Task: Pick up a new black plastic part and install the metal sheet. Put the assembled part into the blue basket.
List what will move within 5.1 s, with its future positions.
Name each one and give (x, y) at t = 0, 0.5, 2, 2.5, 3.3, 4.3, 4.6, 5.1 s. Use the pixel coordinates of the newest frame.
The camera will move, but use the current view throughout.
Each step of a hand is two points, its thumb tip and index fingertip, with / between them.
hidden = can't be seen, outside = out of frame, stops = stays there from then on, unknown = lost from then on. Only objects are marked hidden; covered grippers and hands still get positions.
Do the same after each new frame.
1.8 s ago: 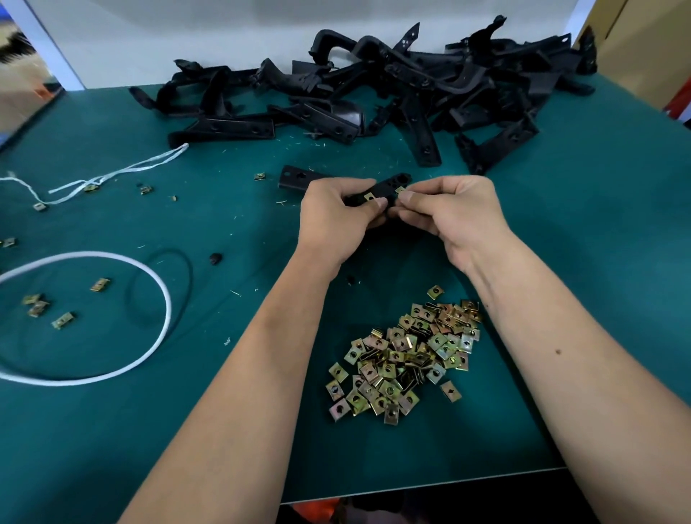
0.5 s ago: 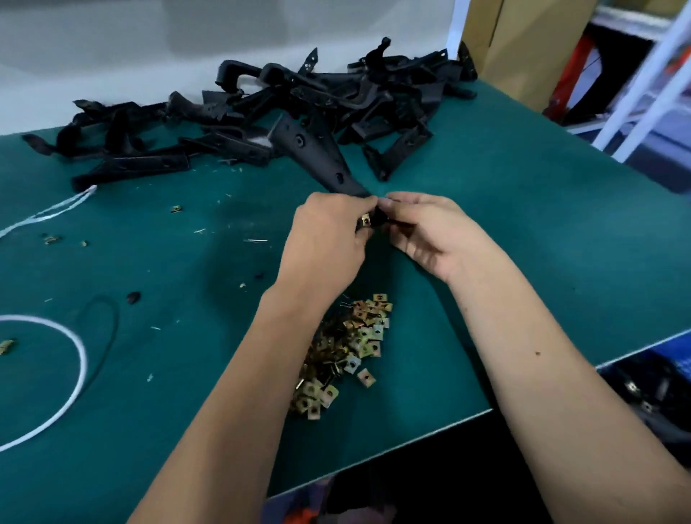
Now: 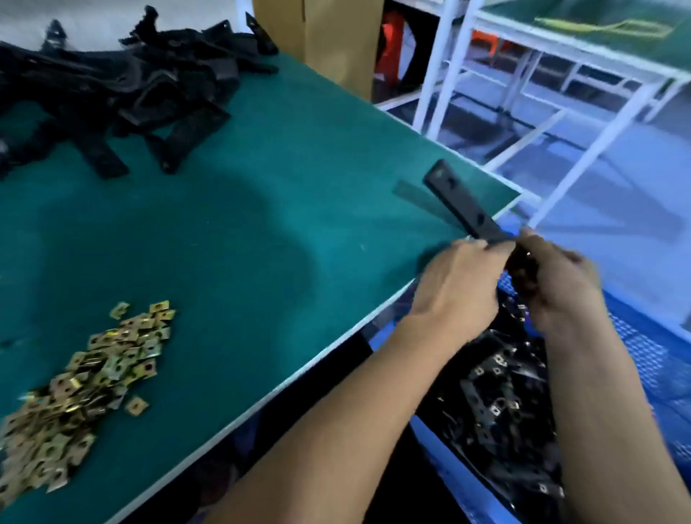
black plastic bracket: (475, 214) (468, 325) hidden hidden hidden hidden hidden hidden
black plastic bracket: (184, 140) (184, 140) (107, 160) outside outside outside outside outside
brass metal clip: (119, 310) (119, 310) (119, 310) (118, 312) (12, 228) (11, 251) (10, 240) (9, 221)
left hand: (483, 281)/(512, 248) (463, 376)/(452, 317) (71, 194)/(71, 180) outside outside outside outside outside
right hand: (516, 236)/(518, 253) (495, 341)/(505, 347) (112, 147)/(101, 139) (106, 313)/(119, 293) (12, 220)/(22, 235) (16, 241)/(33, 207) outside/(34, 230) (26, 230)/(11, 216)

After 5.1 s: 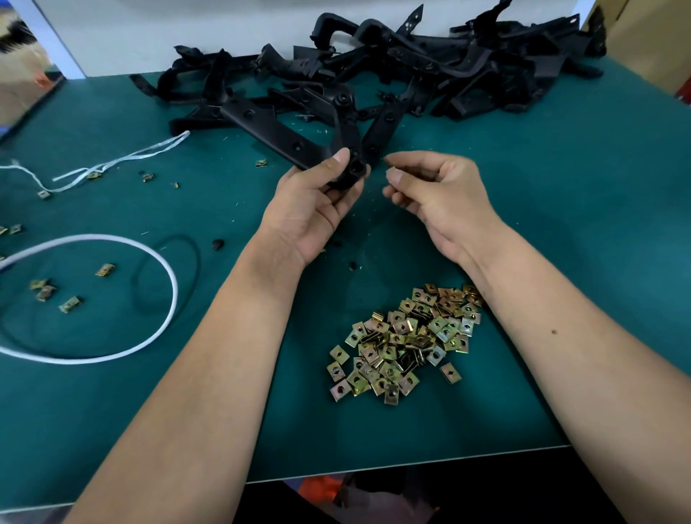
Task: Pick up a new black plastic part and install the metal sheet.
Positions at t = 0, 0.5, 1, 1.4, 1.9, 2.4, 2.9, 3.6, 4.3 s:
black plastic bracket: (318, 157) (330, 155) (337, 158) (341, 160) (345, 162) (282, 147) (287, 150) (305, 160) (336, 179)
brass metal clip: (387, 171) (390, 176) (386, 162) (384, 173) (378, 175) (329, 143) (335, 157) (348, 179) (370, 208)
brass metal clip: hidden hidden hidden hidden hidden hidden (355, 297) (383, 171) (384, 176)
left hand: (348, 157)/(348, 157) (358, 163)/(355, 157) (364, 170)/(363, 158) (365, 178)/(365, 162) (372, 184)/(372, 164) (322, 155)/(295, 135) (323, 164)/(301, 142) (342, 157)/(321, 150) (373, 185)/(354, 179)
right hand: (388, 180)/(386, 166) (392, 180)/(397, 157) (391, 168)/(388, 157) (388, 177)/(397, 162) (381, 178)/(392, 163) (338, 290)/(337, 277) (346, 295)/(350, 294) (386, 168)/(383, 155) (384, 180)/(386, 172)

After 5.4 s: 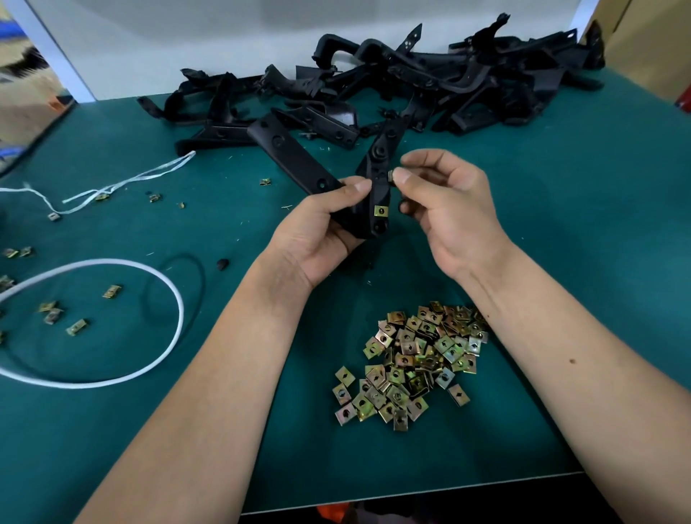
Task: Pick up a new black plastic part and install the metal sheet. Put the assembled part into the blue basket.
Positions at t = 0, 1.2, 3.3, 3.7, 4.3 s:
black plastic bracket: (402, 121) (402, 121) (402, 121) (402, 121) (343, 92)
left hand: (370, 190)/(372, 185) (374, 188)/(365, 181) outside (496, 176)/(503, 166) (319, 118)/(322, 113)
right hand: (392, 179)/(402, 166) (394, 173)/(393, 191) unknown

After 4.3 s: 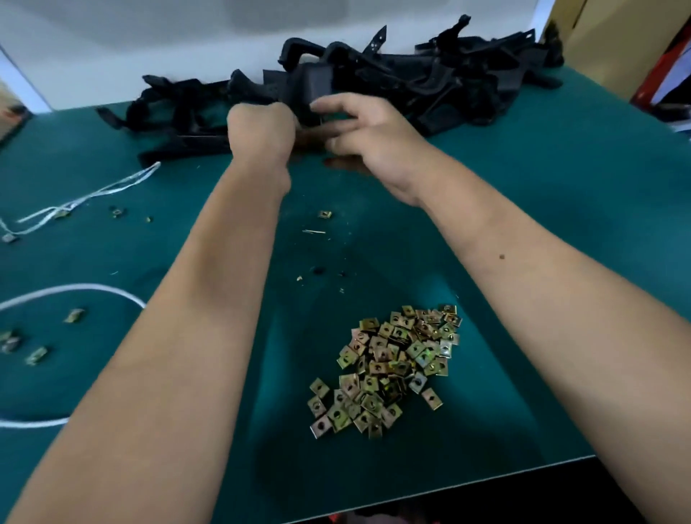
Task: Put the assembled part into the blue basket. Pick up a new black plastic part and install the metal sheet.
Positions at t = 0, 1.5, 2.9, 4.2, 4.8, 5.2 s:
black plastic bracket: (307, 99) (312, 209) (327, 210) (295, 211) (295, 208) (293, 218)
brass metal clip: (325, 214) (345, 198) (360, 192) (310, 186) (310, 182) hidden
brass metal clip: (369, 324) (369, 324) (369, 324) (366, 319) (348, 230) (343, 215)
left hand: (284, 126)/(287, 121) (345, 227)/(298, 155) (358, 245)/(333, 174) (333, 231)/(289, 169) (329, 228)/(290, 168) (349, 232)/(335, 203)
right hand: (333, 150)/(313, 117) (348, 204)/(352, 177) (363, 197)/(368, 182) (361, 322)/(367, 315) (356, 226)/(333, 228) (349, 217)/(347, 203)

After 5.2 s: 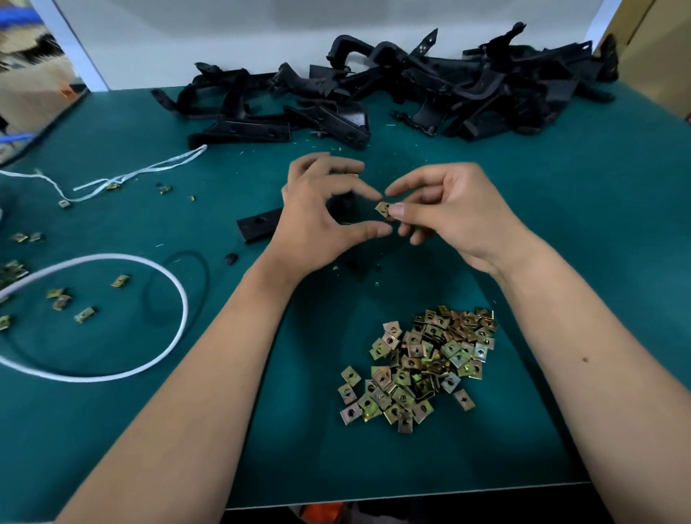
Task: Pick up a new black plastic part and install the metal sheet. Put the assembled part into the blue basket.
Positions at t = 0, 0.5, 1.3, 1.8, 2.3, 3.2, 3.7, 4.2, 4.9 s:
black plastic bracket: (337, 207) (340, 205) (345, 210) (353, 198) (356, 203) (360, 205) (374, 205) (423, 164) outside
brass metal clip: hidden hidden (364, 191) (359, 174) (364, 178) (366, 180) (381, 186) (444, 143) hidden
brass metal clip: (383, 210) (382, 214) (370, 214) (366, 208) (365, 207) (368, 211) (405, 195) (444, 179) hidden
left hand: (390, 226)/(379, 196) (387, 225)/(363, 205) (352, 217)/(361, 182) (343, 211)/(351, 163) (348, 216)/(354, 162) (352, 222)/(358, 166) (365, 230)/(369, 175) (401, 197)/(396, 160) outside
right hand: (391, 212)/(390, 198) (389, 219)/(388, 214) (375, 217)/(372, 212) (369, 213)/(371, 209) (369, 213)/(371, 209) (369, 219)/(387, 201) (373, 221)/(395, 201) (449, 180)/(466, 172) outside

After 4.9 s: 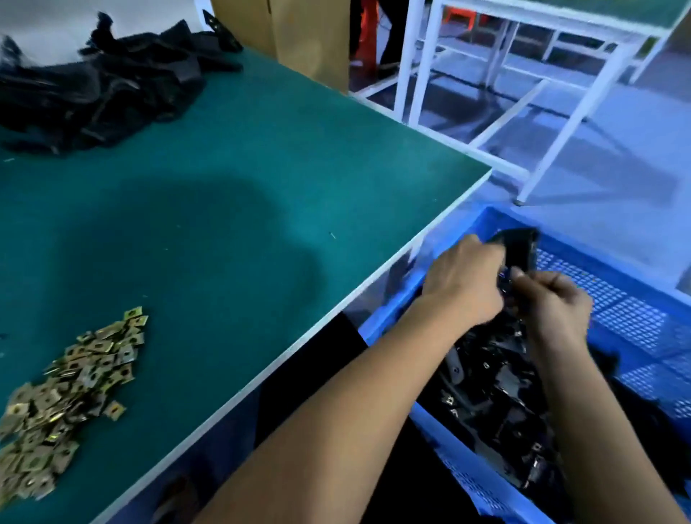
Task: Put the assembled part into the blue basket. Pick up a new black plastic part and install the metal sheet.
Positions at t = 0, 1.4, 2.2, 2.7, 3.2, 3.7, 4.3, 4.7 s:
black plastic bracket: hidden (101, 139) (89, 175) outside outside outside outside outside
left hand: (488, 284)/(493, 267) outside outside outside outside outside outside outside
right hand: (509, 272)/(522, 281) (99, 166)/(84, 119) (89, 163)/(97, 157) outside outside outside outside outside

